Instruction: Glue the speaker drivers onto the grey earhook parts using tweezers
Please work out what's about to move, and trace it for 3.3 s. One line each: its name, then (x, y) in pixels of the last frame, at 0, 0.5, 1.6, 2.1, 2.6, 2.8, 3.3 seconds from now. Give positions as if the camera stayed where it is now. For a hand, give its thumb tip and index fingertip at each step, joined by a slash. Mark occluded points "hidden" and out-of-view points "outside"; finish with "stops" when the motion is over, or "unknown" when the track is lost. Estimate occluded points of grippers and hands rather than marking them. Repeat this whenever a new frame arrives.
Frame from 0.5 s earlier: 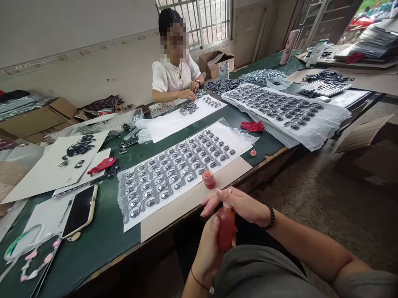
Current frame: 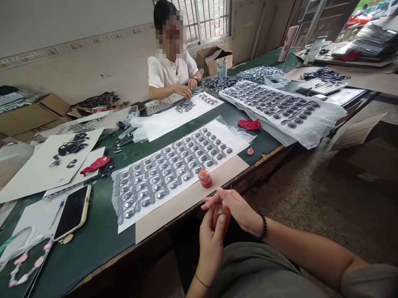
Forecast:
orange-red glue squeeze bottle with nozzle: (221, 218) (225, 234) (223, 226) (230, 234) (228, 223) (228, 220) hidden
left hand: (224, 214)/(221, 203) (217, 221)/(235, 223) (230, 222)/(233, 217) (226, 223)/(242, 225) (236, 227)/(236, 219) (237, 225)/(235, 214) (234, 209)/(234, 197)
right hand: (220, 186)/(207, 209) (221, 210)/(235, 204) (221, 205)/(235, 211) (226, 216)/(241, 215) (228, 208)/(238, 214) (228, 205)/(241, 212) (236, 189)/(238, 205)

